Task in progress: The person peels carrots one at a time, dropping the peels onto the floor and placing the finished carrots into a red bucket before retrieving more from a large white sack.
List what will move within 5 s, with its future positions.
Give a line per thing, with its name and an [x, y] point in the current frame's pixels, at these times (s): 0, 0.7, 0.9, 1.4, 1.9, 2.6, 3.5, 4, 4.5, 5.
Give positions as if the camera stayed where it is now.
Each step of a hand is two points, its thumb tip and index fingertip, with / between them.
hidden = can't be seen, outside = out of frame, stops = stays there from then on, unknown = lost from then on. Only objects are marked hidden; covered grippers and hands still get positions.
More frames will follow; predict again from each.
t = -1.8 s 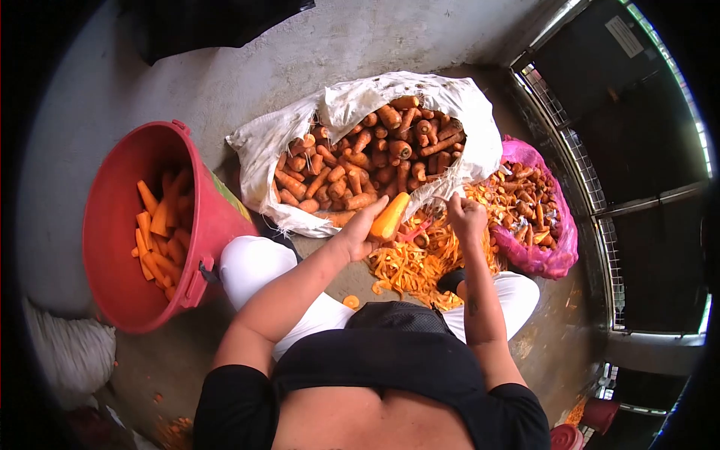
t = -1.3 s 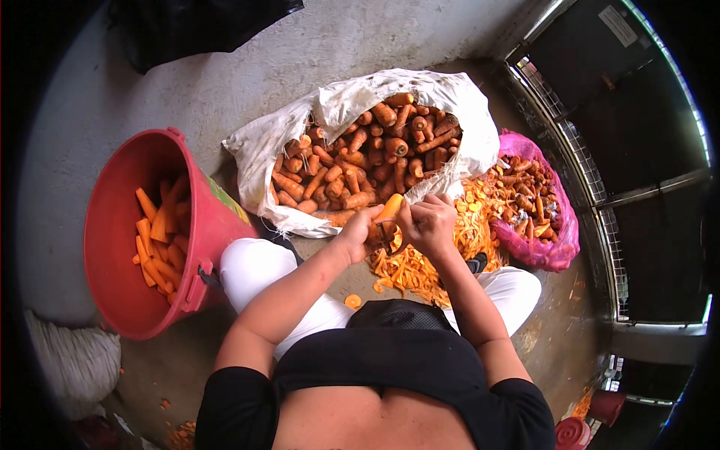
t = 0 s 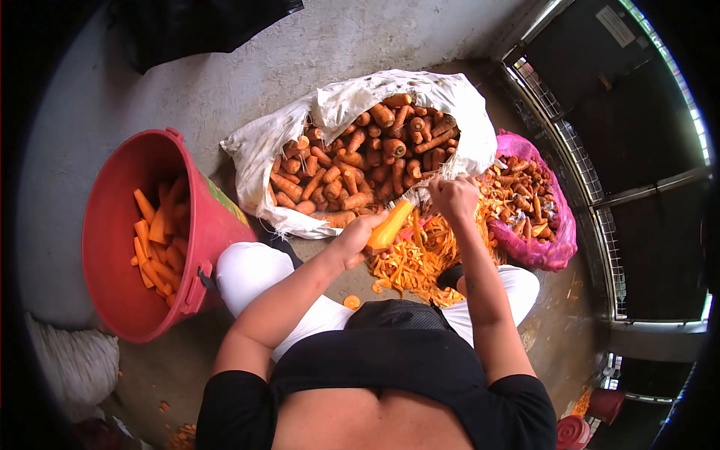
peeled carrot: [389, 226] [388, 211] [389, 221] [387, 211] [390, 224] [390, 215] [392, 216] [394, 226] [390, 212] [384, 215]
loop-handled vegetable peeler: [428, 189] [394, 237] [425, 203] [396, 237] [451, 192] [400, 228] [400, 241] [452, 191] [444, 212] [413, 224]
left hand: [384, 211]/[400, 222] [381, 204]/[394, 212] [382, 208]/[396, 216] [380, 207]/[394, 212] [384, 208]/[400, 221] [387, 201]/[403, 209] [389, 206]/[401, 214] [391, 207]/[405, 220] [389, 200]/[400, 200] [379, 198]/[396, 203]
right hand: [438, 178]/[443, 196] [405, 202]/[411, 221] [435, 182]/[438, 198] [403, 204]/[412, 225] [462, 178]/[464, 192] [412, 197]/[416, 214] [412, 208]/[420, 226] [467, 177]/[464, 191] [449, 187]/[445, 212] [426, 196]/[427, 215]

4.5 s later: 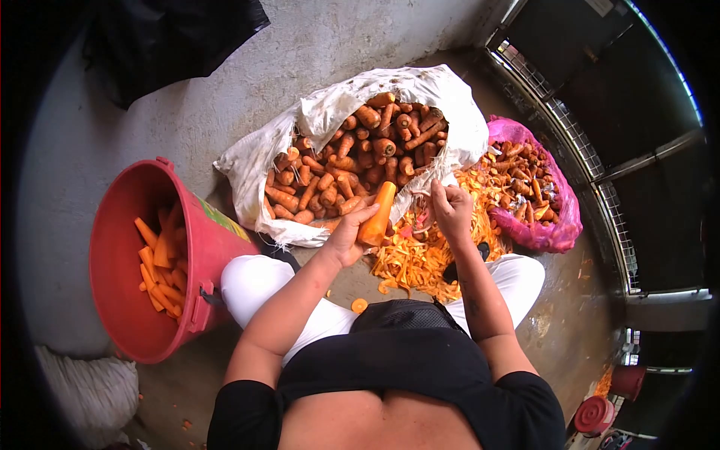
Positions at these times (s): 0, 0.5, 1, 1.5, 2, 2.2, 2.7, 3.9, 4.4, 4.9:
peeled carrot: [378, 214] [372, 217] [379, 224] [360, 209] [354, 190] [350, 181] [365, 172] [440, 232] [436, 198] [438, 201]
loop-handled vegetable peeler: [432, 207] [401, 223] [441, 181] [437, 237] [414, 214] [417, 211] [430, 214] [462, 212] [470, 228] [463, 240]
red-handled knife: [411, 227] [411, 227] [411, 227] [411, 227] [411, 227] [408, 223] [425, 235] [467, 240] [476, 226] [471, 236]
left hand: [375, 202]/[387, 201] [365, 201]/[384, 204] [373, 208]/[392, 220] [363, 194]/[364, 194] [347, 174]/[359, 187] [343, 169]/[352, 177] [360, 169]/[355, 169] [445, 247]/[440, 225] [437, 209]/[431, 195] [435, 209]/[433, 198]
right hand: [434, 181]/[433, 207] [410, 194]/[414, 213] [456, 167]/[456, 184] [429, 240]/[432, 247] [412, 216]/[412, 216] [416, 216]/[417, 215] [429, 220]/[434, 212] [458, 215]/[446, 205] [466, 226]/[456, 218] [460, 239]/[456, 224]

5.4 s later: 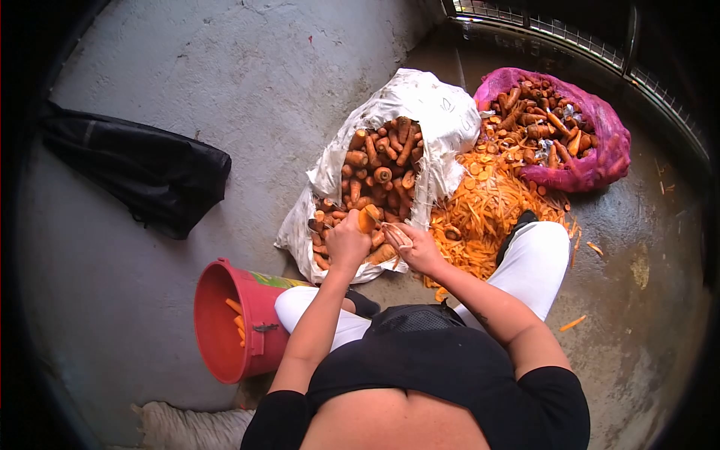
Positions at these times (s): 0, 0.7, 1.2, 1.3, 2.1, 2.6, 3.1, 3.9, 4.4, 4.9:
peeled carrot: [367, 219] [368, 226] [368, 229] [367, 229] [341, 224] [366, 224] [369, 229] [365, 251] stops
loop-handled vegetable peeler: [397, 236] [396, 231] [394, 233] [395, 233] [423, 213] [396, 245] [406, 224] [421, 205] [395, 252] [394, 255]
red-handled knife: [388, 231] [390, 236] [389, 236] [389, 236] [412, 205] [381, 229] [399, 226] [425, 239] [378, 239] [379, 241]
left hand: [366, 226]/[358, 221] [371, 230]/[363, 227] [372, 234]/[363, 223] [374, 236]/[365, 223] [358, 235]/[346, 219] [382, 234]/[362, 217] [383, 239]/[365, 221] [355, 229]/[374, 239] [353, 225]/[379, 237] [351, 224]/[379, 242]
right hand: [390, 238]/[387, 226] [388, 232]/[388, 232] [386, 238]/[387, 236] [387, 238]/[388, 236] [414, 210]/[414, 208] [388, 244]/[388, 233] [403, 228]/[407, 224] [413, 208]/[408, 226] [391, 251]/[390, 239] [390, 253]/[394, 242]

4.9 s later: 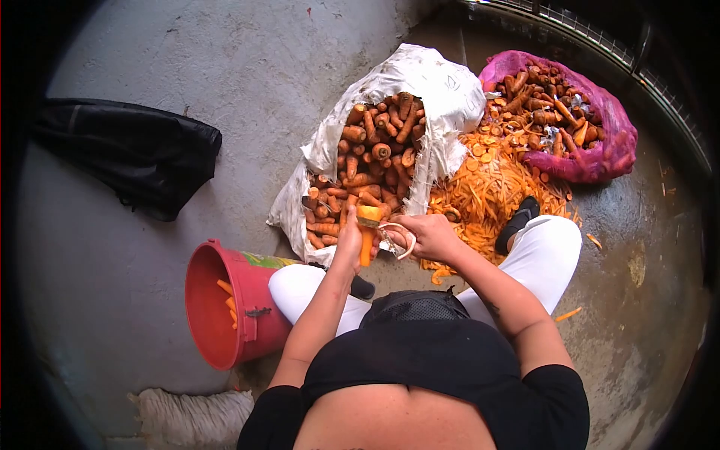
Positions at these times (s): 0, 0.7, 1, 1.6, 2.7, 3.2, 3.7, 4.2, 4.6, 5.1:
peeled carrot: [367, 233] [358, 232] [365, 231] [307, 236] hidden hidden hidden hidden hidden hidden
loop-handled vegetable peeler: [396, 240] [438, 184] [426, 187] [440, 172] [420, 197] [417, 196] [426, 181] [425, 179] [421, 155] [431, 157]
red-handled knife: [380, 225] [428, 187] [422, 189] [438, 180] [415, 197] [412, 194] [419, 181] [420, 178] [418, 156] [428, 158]
thick unpeeled carrot: hidden hidden hidden hidden hidden hidden hidden [393, 173] [358, 177] [379, 200]
left hand: [350, 205]/[380, 224] [342, 205]/[368, 218] [348, 205]/[374, 218] [286, 215]/[306, 210] [246, 220]/[249, 211] [349, 210]/[348, 193] [405, 183]/[407, 190] [393, 177]/[393, 185] [347, 194]/[364, 188] [368, 199]/[386, 199]
right hand: [392, 238]/[395, 225] [428, 184]/[422, 191] [415, 190]/[415, 188] [430, 182]/[432, 179] [414, 211]/[420, 205] [413, 203]/[423, 200] [420, 186]/[429, 185] [419, 186]/[427, 184] [409, 163]/[414, 163] [420, 167]/[426, 171]

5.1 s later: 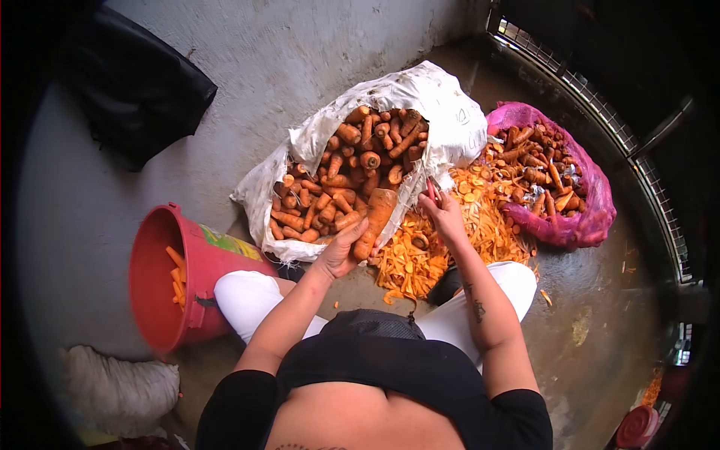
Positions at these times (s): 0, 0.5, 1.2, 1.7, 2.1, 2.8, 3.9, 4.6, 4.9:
loop-handled vegetable peeler: [434, 191] [426, 223] [394, 249] [427, 216] [396, 256] [399, 255] [391, 259] [385, 259] [424, 223]
red-handled knife: [431, 191] [423, 220] [381, 235] [425, 212] [382, 241] [391, 245] [377, 241] [376, 244] [423, 218]
thick unpeeled carrot: [374, 222] [378, 225] [363, 237] [374, 247] [366, 243] [368, 239] [368, 241] [363, 239] [369, 237]
left hand: [364, 218]/[380, 221] [376, 222]/[376, 226] [352, 235]/[358, 241] [362, 245]/[369, 251] [354, 239]/[364, 248] [353, 238]/[367, 247] [358, 240]/[362, 249] stops
right hand: [420, 198]/[424, 203] [420, 224]/[424, 218] [391, 249]/[396, 242] [425, 214]/[432, 224] [397, 250]/[406, 245] [395, 253]/[397, 245] [390, 256]/[398, 249] [384, 257]/[392, 252] [422, 227]/[424, 223]

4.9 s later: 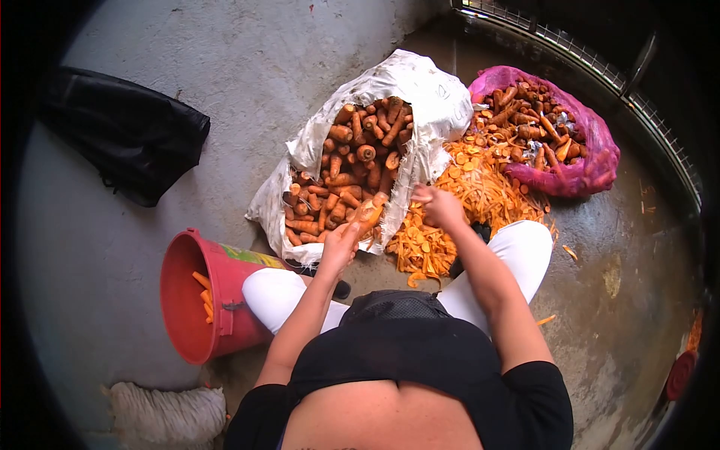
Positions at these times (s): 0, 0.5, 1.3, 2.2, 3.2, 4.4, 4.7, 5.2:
loop-handled vegetable peeler: [421, 195] [380, 235] [428, 179] [399, 204] [416, 204] [430, 193] [454, 174] [397, 178]
red-handled knife: [419, 190] [364, 225] [425, 178] [379, 192] [411, 205] [426, 192] [451, 180] [416, 200]
thick unpeeled carrot: [367, 215] [360, 216] [358, 218] [353, 204] [348, 201] [345, 210] [351, 236] [354, 234]
left hand: [357, 224]/[361, 225] [359, 225]/[360, 221] [355, 222]/[351, 215] [361, 215]/[350, 198] [351, 213]/[340, 190] [360, 209]/[345, 202] [344, 215]/[358, 227] [343, 217]/[361, 224]
right hand: [419, 199]/[422, 195] [376, 238]/[381, 231] [422, 177]/[419, 184] [388, 204]/[388, 200] [411, 201]/[415, 207] [430, 198]/[435, 206] [457, 179]/[463, 179] [400, 174]/[402, 168]

